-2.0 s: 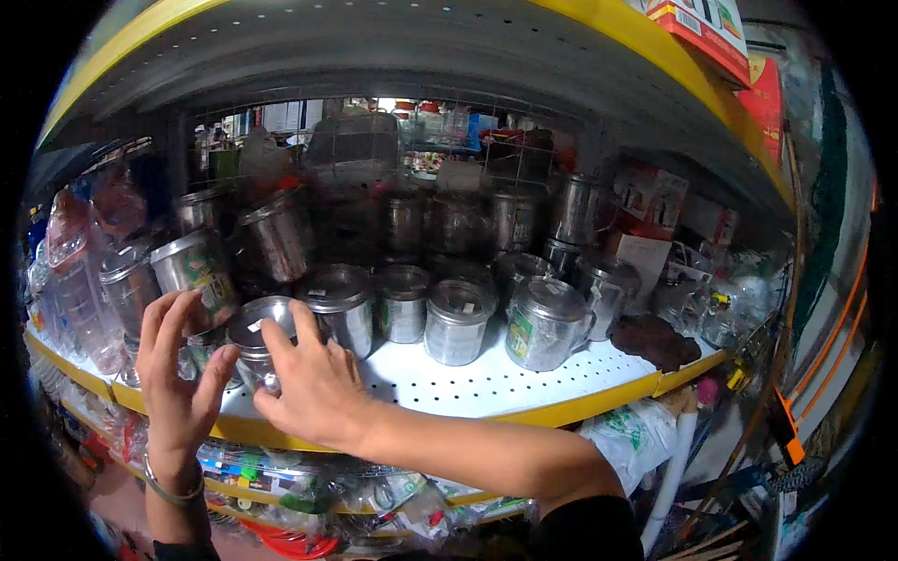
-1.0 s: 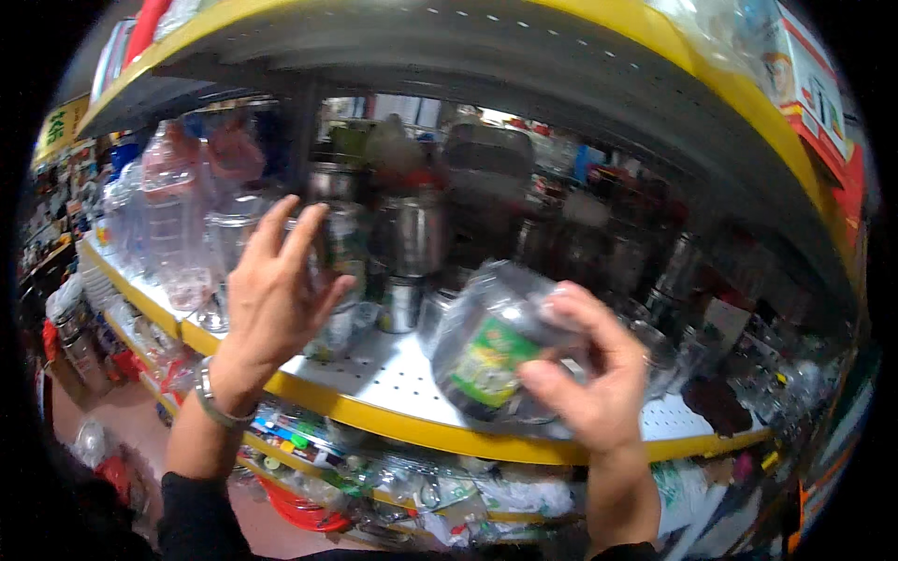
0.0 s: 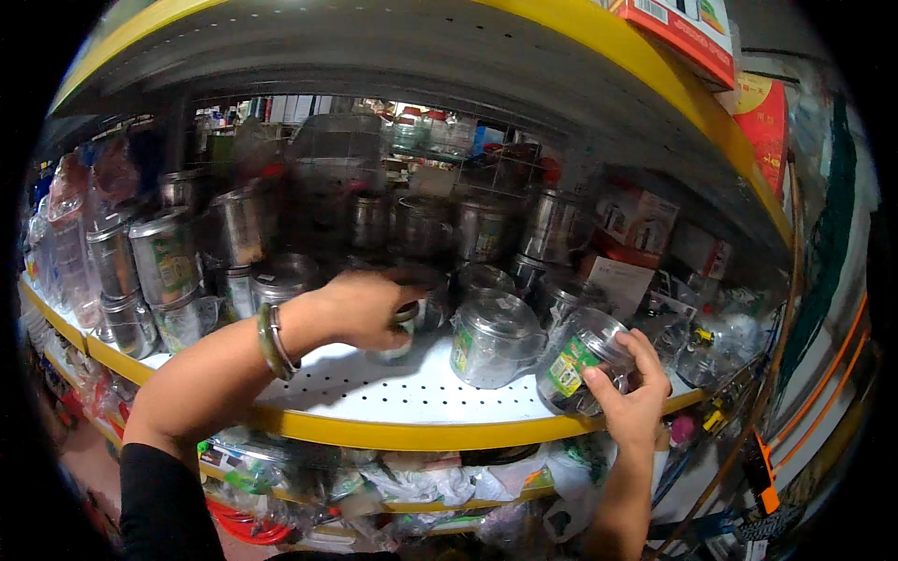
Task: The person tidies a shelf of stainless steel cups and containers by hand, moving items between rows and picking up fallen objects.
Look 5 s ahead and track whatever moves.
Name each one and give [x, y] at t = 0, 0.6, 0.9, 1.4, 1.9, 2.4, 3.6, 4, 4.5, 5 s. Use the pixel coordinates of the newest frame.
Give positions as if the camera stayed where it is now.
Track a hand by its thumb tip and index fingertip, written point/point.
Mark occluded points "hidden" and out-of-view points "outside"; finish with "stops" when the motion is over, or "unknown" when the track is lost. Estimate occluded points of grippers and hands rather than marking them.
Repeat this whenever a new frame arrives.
wrapped steel mug with green label: [584, 362] [578, 365] [600, 359] [542, 352] [524, 342] [508, 330] stops
small lidded steel mug: [394, 330] [363, 322] stops
large steel mug with green label: [494, 339] [496, 344] [468, 339] [450, 337] [452, 335] [448, 325] stops
tall steel mug with green label: [167, 258] [167, 258] [167, 258] [167, 258] [167, 258] [167, 258] [167, 258] [149, 239] [245, 207] [528, 241]
plain lidded steel mug: [114, 258] [114, 258] [114, 258] [114, 258] [114, 258] [114, 258] [114, 258] [114, 258] [117, 254] [120, 223]
left hand: [397, 340]/[420, 294] [498, 356]/[498, 296] [461, 346]/[461, 300] [454, 343]/[443, 297] [482, 340]/[442, 286] [418, 278]/[418, 273] [106, 264]/[81, 218] [109, 265]/[97, 197] [120, 259]/[103, 202] [117, 237]/[106, 154]
right hand: [590, 375]/[618, 341] [568, 381]/[596, 342] [597, 373]/[622, 336] [530, 365]/[555, 328] [514, 359]/[552, 309] [503, 348]/[521, 310] [307, 222]/[341, 213] [127, 265]/[175, 206] [231, 255]/[285, 157] [511, 249]/[561, 212]

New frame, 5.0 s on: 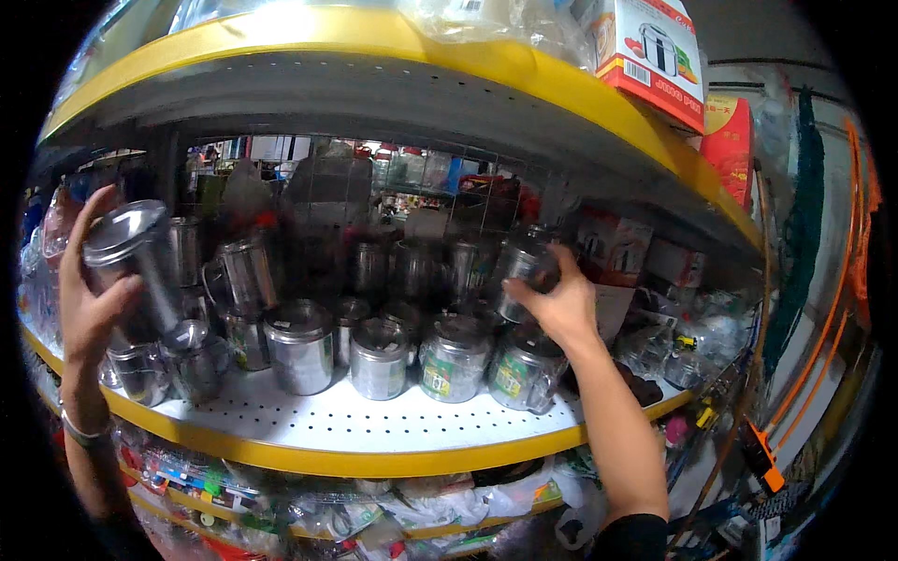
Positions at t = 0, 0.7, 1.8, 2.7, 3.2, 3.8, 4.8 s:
tall steel mug with green label: [523, 276] [504, 291] stops
plain lidded steel mug: [136, 269] [464, 276] [555, 380] [537, 406] [535, 406] [532, 408] [508, 403]
left hand: [130, 283]/[108, 189] [487, 278]/[444, 224] [434, 312]/[447, 313] [431, 312]/[426, 311] [427, 312]/[420, 311] [411, 311]/[403, 310] [413, 333]/[405, 312]
right hand: [509, 285]/[549, 247] [487, 296]/[513, 261] [567, 414]/[608, 336] [546, 436]/[583, 363] [545, 435]/[583, 362] [543, 437]/[580, 362] [526, 417]/[531, 345]

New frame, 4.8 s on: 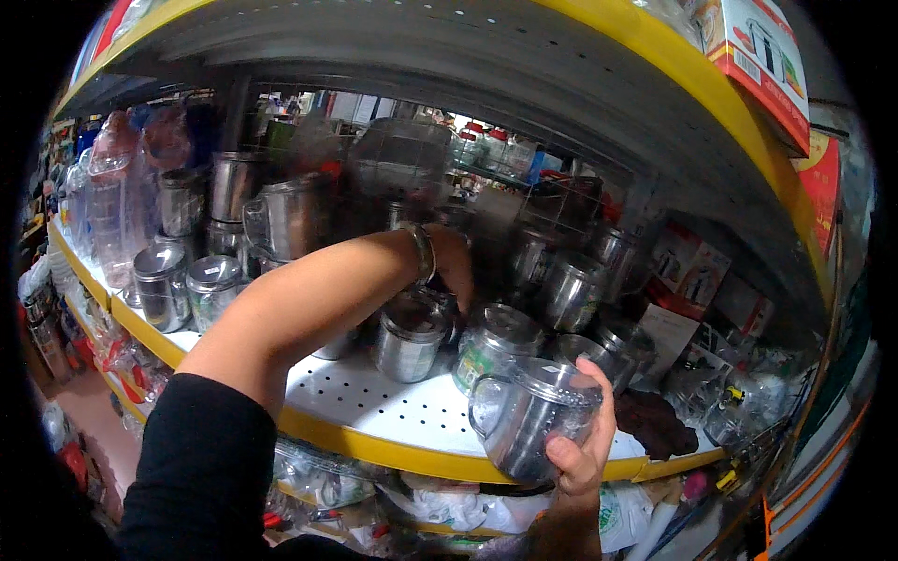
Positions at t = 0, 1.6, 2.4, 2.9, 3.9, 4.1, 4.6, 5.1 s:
large steel mug with green label: [495, 346] [474, 333] [466, 326] [467, 329] [465, 314] [465, 308] [470, 297] [470, 297]
plain lidded steel mug: [539, 418] [500, 405] [547, 433] [537, 436] [538, 438] [539, 440] [524, 424] [487, 400]
left hand: [460, 318]/[457, 294] [492, 336]/[472, 309] [514, 320]/[476, 299] [489, 342]/[491, 294] [478, 323]/[470, 291] [460, 304]/[464, 288] [486, 282]/[492, 254] [430, 365]/[432, 332]
right hand: [552, 441]/[581, 360] [497, 416]/[525, 350] [563, 467]/[582, 373] [553, 477]/[575, 377] [548, 485]/[576, 380] [548, 485]/[576, 381] [512, 455]/[564, 377] [462, 416]/[521, 367]

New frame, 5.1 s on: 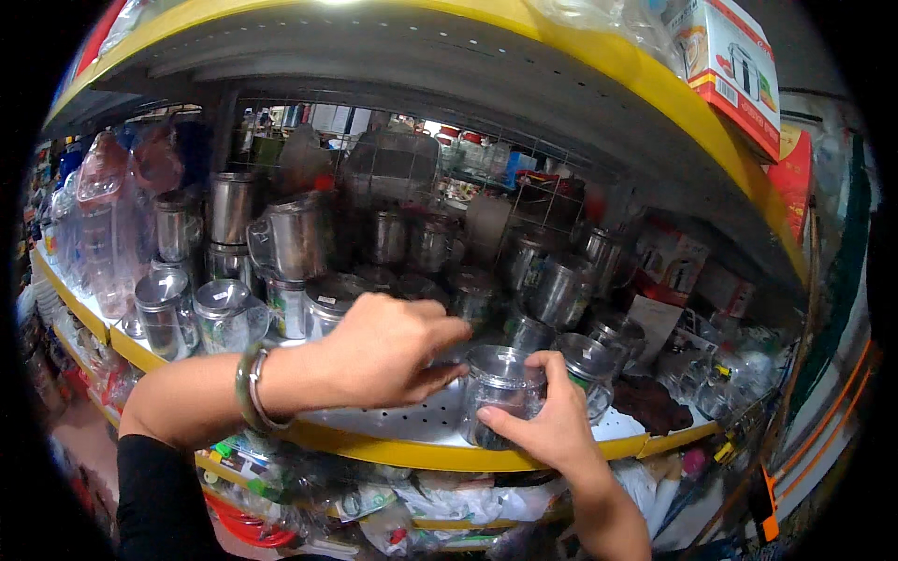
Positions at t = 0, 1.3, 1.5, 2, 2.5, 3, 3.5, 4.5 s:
wrapped steel mug with green label: [585, 372] [585, 372] [585, 372] [585, 372] [585, 372] [585, 372] [585, 372] [561, 371]
plain lidded steel mug: [501, 396] [483, 249] [476, 250] [481, 255] stops
wide steel mug with handle: [297, 237] [297, 237] [297, 237] [288, 235] [391, 194] [489, 349] [488, 339] [487, 336]
left hand: [456, 368]/[455, 339] [434, 413]/[423, 394] [440, 414]/[428, 395] [421, 424]/[439, 400] [410, 431]/[409, 412] [409, 431]/[423, 408] [410, 433]/[412, 412] [413, 434]/[412, 410]
right hand: [483, 412]/[530, 363] [477, 260]/[508, 222] [477, 250]/[505, 209] [280, 245]/[347, 168] [371, 206]/[434, 161] [476, 360]/[515, 326] [488, 362]/[502, 327] [567, 391]/[596, 354]

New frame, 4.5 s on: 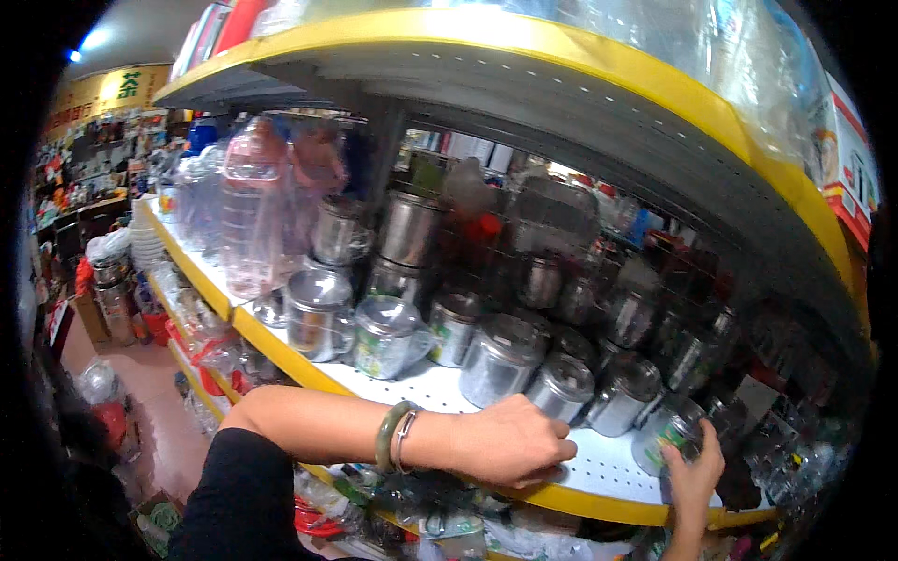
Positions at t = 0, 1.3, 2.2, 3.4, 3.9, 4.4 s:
shiny steel mug: [410, 229] [388, 226] [680, 284] [677, 284] [691, 284] [691, 284]
left hand: [546, 472]/[552, 451] [431, 224]/[422, 204] [709, 286]/[696, 246] [691, 327]/[700, 286] [376, 228]/[350, 184] [402, 263]/[408, 222]

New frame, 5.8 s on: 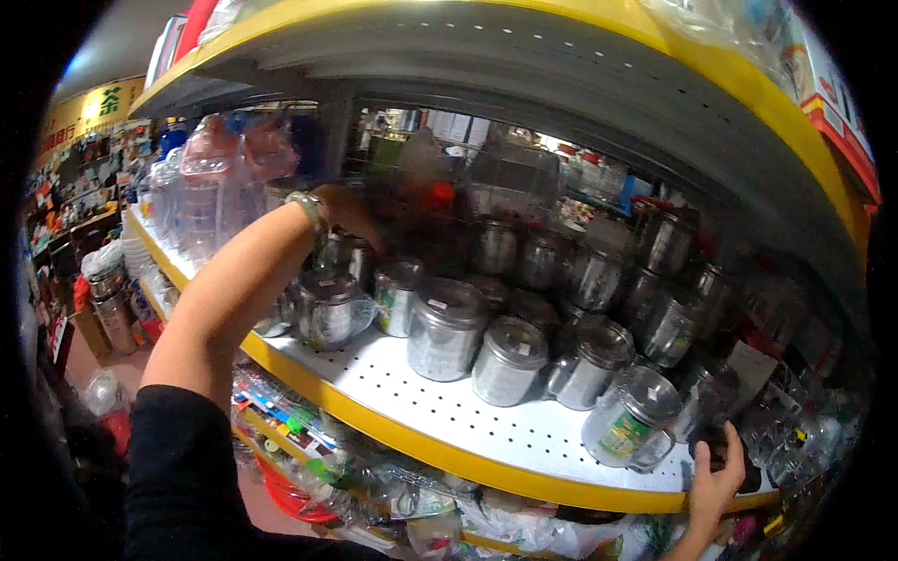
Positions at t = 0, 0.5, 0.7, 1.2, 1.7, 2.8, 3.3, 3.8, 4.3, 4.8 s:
wrapped steel mug with green label: [631, 418] [631, 418] [631, 418] [631, 418] [631, 418] [631, 418] [631, 418] [630, 415] [656, 419] [650, 411]
large wrapped steel mug: [345, 254] [348, 219] [386, 213] [728, 350] [738, 342] [730, 335] stops
steel mug with domed lid: [276, 314] [276, 314] [276, 314] [276, 314] [276, 314] [276, 314] [259, 287] [241, 250] [571, 401] [593, 410]
left hand: [377, 257]/[396, 225] [381, 214]/[378, 182] [415, 210]/[428, 155] [741, 365]/[757, 269] [770, 349]/[777, 302] [297, 288]/[302, 207] [260, 304]/[259, 242] [238, 266]/[233, 187] [569, 457]/[573, 331] [606, 442]/[596, 356]
right hand: [702, 452]/[727, 425] [706, 460]/[722, 447] [706, 456]/[723, 443] [717, 439]/[796, 360] [731, 363]/[790, 336] [759, 375]/[777, 353] [694, 411]/[722, 374] [622, 444]/[671, 397] [650, 447]/[693, 406] [646, 439]/[679, 398]

